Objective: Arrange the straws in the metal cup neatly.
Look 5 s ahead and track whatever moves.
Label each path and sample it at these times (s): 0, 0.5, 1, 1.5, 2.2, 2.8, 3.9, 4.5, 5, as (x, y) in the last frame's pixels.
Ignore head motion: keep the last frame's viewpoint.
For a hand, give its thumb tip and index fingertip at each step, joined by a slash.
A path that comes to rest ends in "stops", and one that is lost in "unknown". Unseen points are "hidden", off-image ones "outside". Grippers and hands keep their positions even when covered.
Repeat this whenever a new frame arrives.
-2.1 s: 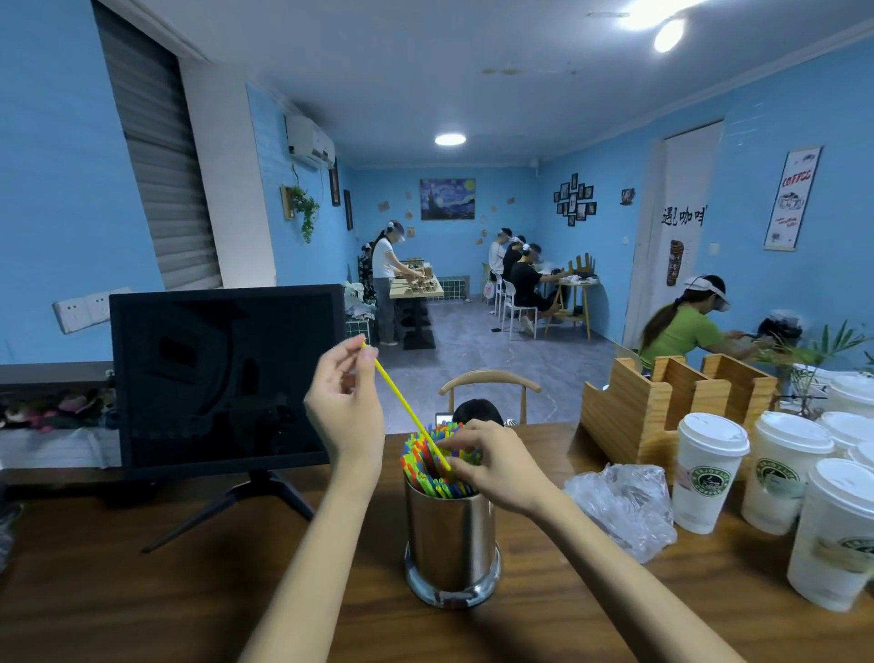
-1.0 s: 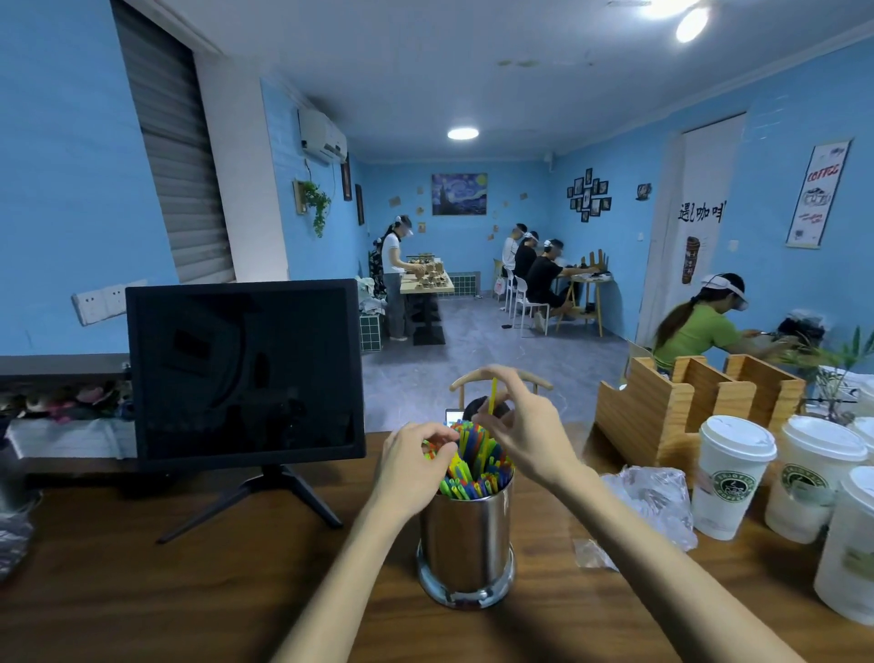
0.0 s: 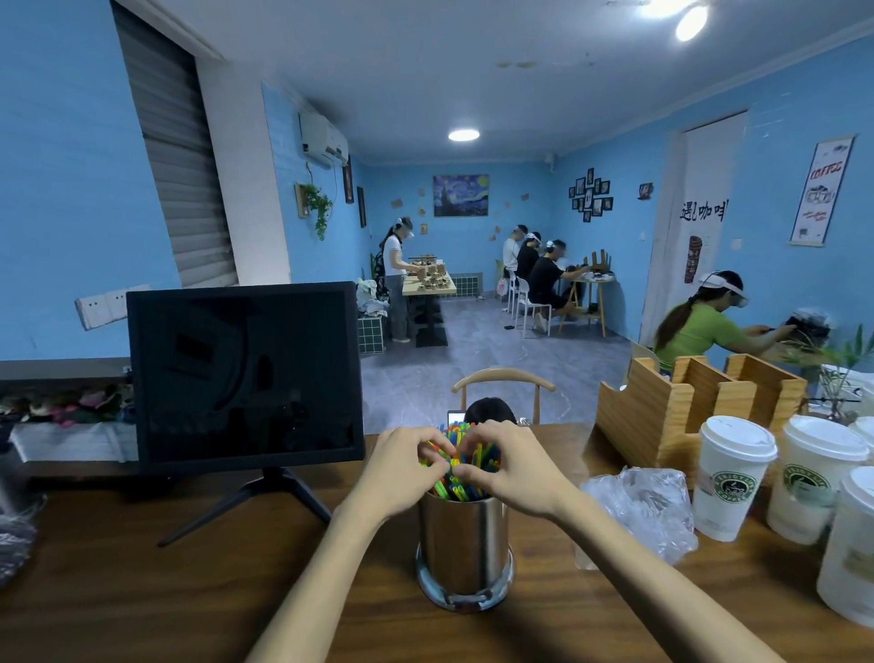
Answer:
yellow straw: hidden hidden hidden hidden (447, 452) (461, 440) (465, 439) (465, 439) hidden
left hand: (446, 463)/(456, 459) (454, 457)/(448, 446) (439, 463)/(448, 453) (454, 467)/(458, 467) (433, 419)/(431, 433) (447, 427)/(441, 430) (451, 488)/(425, 471) (436, 469)/(433, 457) (359, 350)/(352, 342)
right hand: (452, 468)/(463, 457) (446, 460)/(458, 461) (458, 449)/(465, 461) (460, 450)/(466, 462) (442, 463)/(449, 462) (456, 457)/(471, 461) (464, 455)/(477, 464) (465, 459)/(475, 465) (455, 445)/(452, 429)

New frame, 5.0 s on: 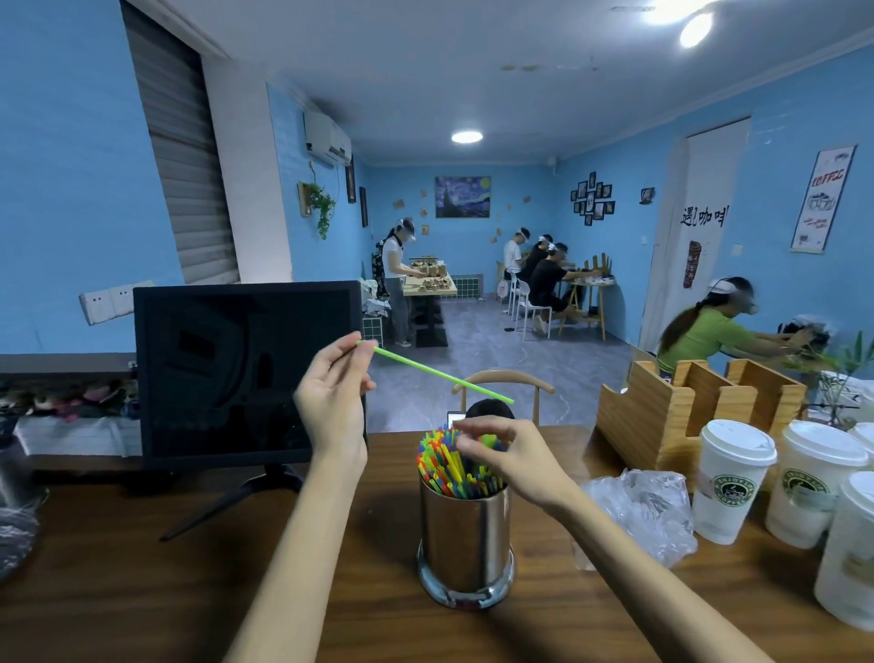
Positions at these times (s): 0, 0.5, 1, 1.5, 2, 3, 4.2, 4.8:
green straw: (441, 375) (512, 391) hidden hidden hidden hidden hidden hidden
left hand: (367, 348)/(360, 341) (442, 464)/(436, 458) (405, 468)/(417, 455) (434, 476)/(439, 458) (433, 479)/(435, 466) (327, 363)/(326, 348) (431, 483)/(435, 470) (375, 386)/(374, 378)
right hand: (459, 444)/(456, 429) (512, 377)/(534, 335) (468, 443)/(470, 451) (476, 435)/(473, 438) (469, 438)/(466, 441) (451, 449)/(441, 436) (470, 429)/(467, 425) (448, 438)/(437, 432)

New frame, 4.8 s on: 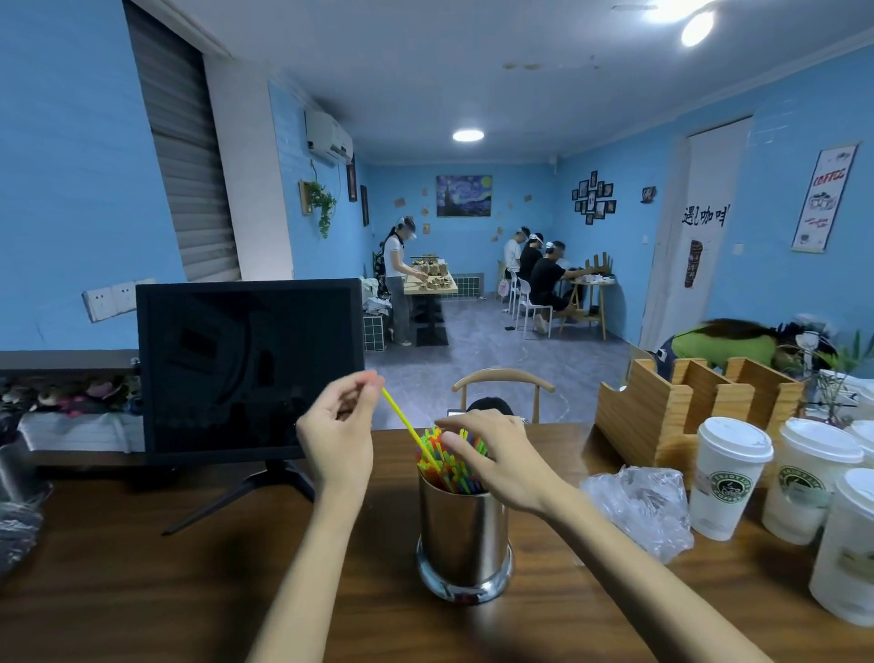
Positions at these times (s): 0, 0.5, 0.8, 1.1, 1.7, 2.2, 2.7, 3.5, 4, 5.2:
yellow straw: (411, 429) (445, 393) (514, 392) (498, 407) hidden hidden hidden hidden hidden hidden
yellow straw: hidden hidden hidden hidden hidden (423, 417) (429, 381) (494, 402) hidden hidden
left hand: (374, 382)/(374, 374) (383, 396)/(382, 390) (422, 448)/(420, 452) (430, 452)/(416, 451) (430, 457)/(424, 450) (402, 367)/(410, 361) (377, 352)/(377, 342) (423, 449)/(416, 456) (422, 456)/(414, 452) (401, 349)/(401, 335)
right hand: (447, 433)/(436, 428) (505, 386)/(506, 388) (547, 357)/(546, 338) (497, 415)/(483, 384) (471, 433)/(475, 420) (452, 428)/(448, 415) (467, 408)/(465, 416) (492, 388)/(501, 336) (457, 440)/(458, 433) (434, 414)/(442, 415)

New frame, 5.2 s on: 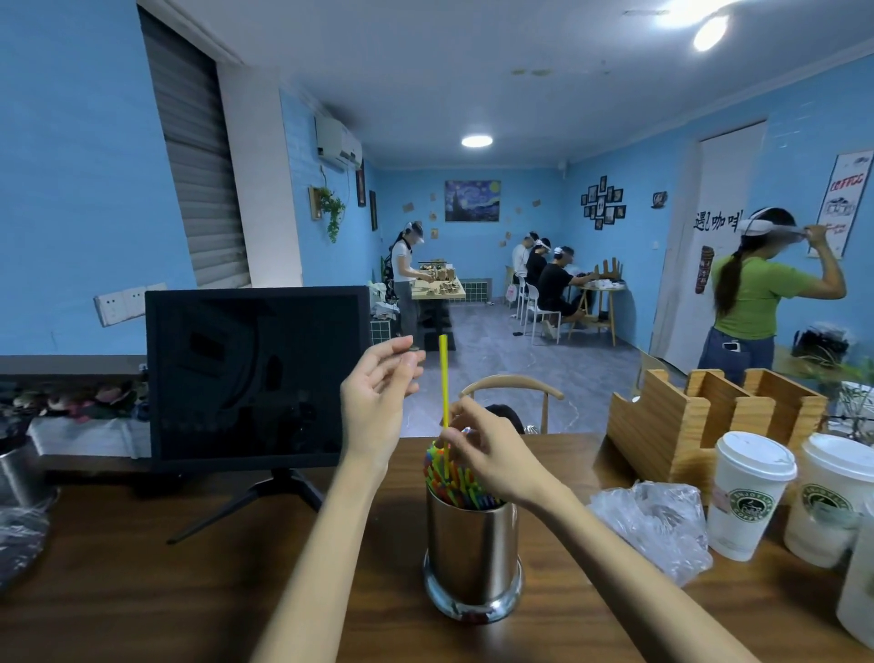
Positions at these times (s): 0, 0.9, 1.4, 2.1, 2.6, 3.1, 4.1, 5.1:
yellow straw: (445, 390) (495, 406) hidden hidden hidden hidden hidden hidden
green straw: hidden hidden (437, 446) (454, 402) (504, 386) hidden hidden hidden
left hand: (410, 359)/(410, 345) (428, 455)/(429, 446) (425, 401)/(426, 399) (372, 377)/(374, 379) (433, 450)/(430, 454) (433, 447)/(424, 452) (391, 383)/(390, 389) (448, 426)/(451, 437)
right hand: (443, 427)/(450, 427) (485, 451)/(496, 365) (474, 418)/(502, 373) (454, 433)/(445, 418) (499, 384)/(500, 366) (471, 439)/(473, 431) (493, 411)/(474, 407) (474, 435)/(475, 448)

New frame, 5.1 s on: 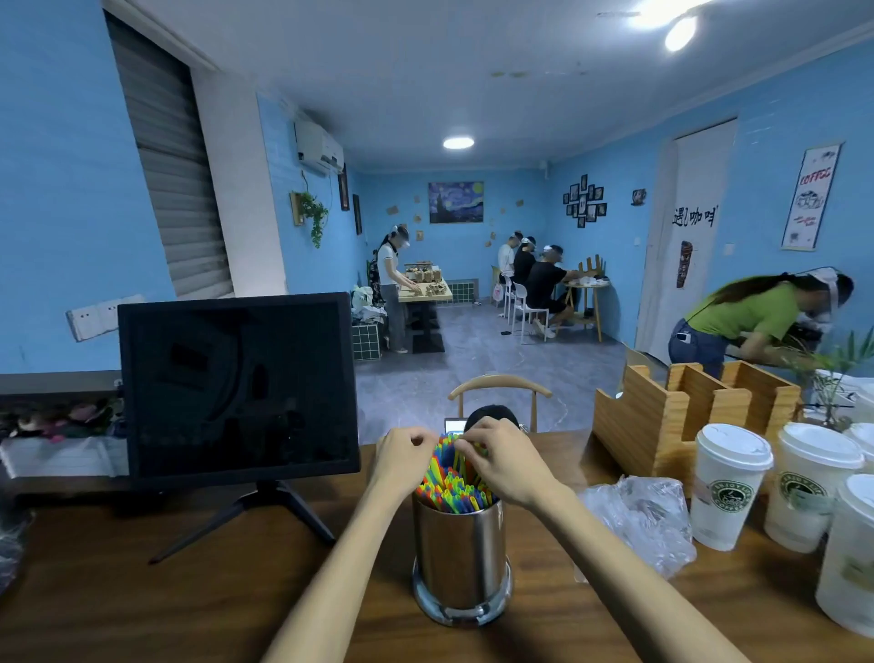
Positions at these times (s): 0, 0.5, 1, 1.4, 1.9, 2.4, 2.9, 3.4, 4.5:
blue straw: hidden (425, 437) (448, 375) (477, 383) hidden hidden hidden hidden hidden
pair of blue straws: hidden hidden hidden hidden hidden hidden (456, 380) (461, 376) (478, 379)
left hand: (432, 431)/(435, 442) (428, 397)/(431, 406) (375, 345)/(381, 344) (426, 412)/(429, 440) (436, 428)/(446, 430) (443, 430)/(443, 434) (422, 322)/(430, 317) (380, 348)/(386, 341) (426, 418)/(426, 415)
right hand: (458, 439)/(460, 452) (454, 432)/(451, 424) (492, 395)/(481, 396) (504, 356)/(496, 356) (465, 439)/(457, 406) (463, 423)/(472, 459) (454, 416)/(456, 393) (506, 383)/(492, 384) (480, 368)/(477, 369)

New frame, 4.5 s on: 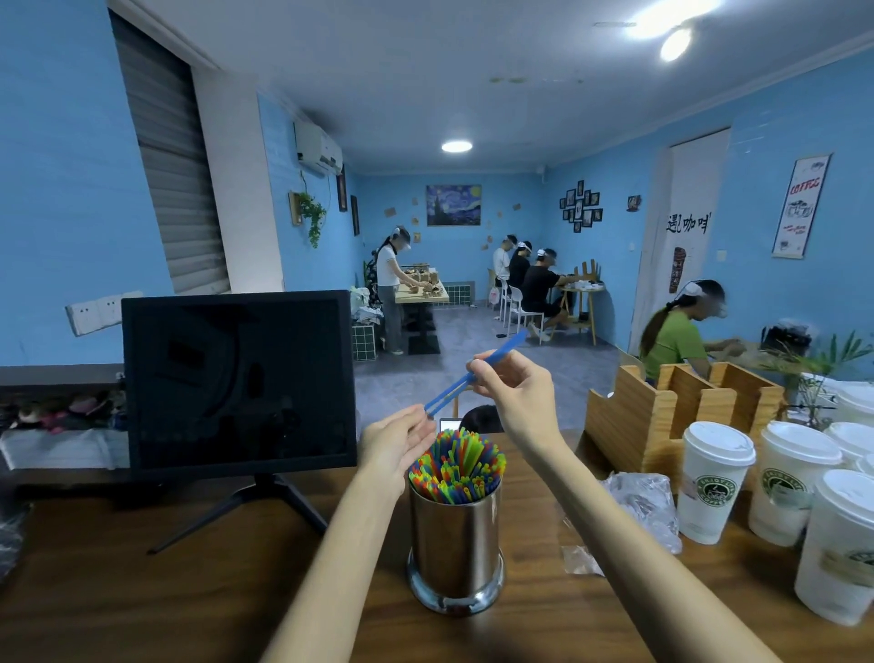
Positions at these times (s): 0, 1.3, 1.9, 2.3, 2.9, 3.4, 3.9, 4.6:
pair of blue straws: (474, 375) (458, 427) hidden hidden hidden hidden hidden hidden
green straw: hidden hidden hidden hidden hidden (481, 390) (430, 417) hidden
left hand: (424, 411)/(423, 409) (454, 403)/(457, 390) (458, 433)/(463, 436) (461, 432)/(464, 434) (467, 435)/(470, 431) (439, 410)/(454, 406) (415, 372)/(408, 366) (459, 438)/(456, 443)
right hand: (477, 363)/(474, 364) (453, 442)/(462, 447) (478, 445)/(484, 449) (475, 504)/(477, 477) (472, 438)/(472, 440) (538, 337)/(538, 334) (456, 458)/(469, 459) (458, 507)/(470, 485)

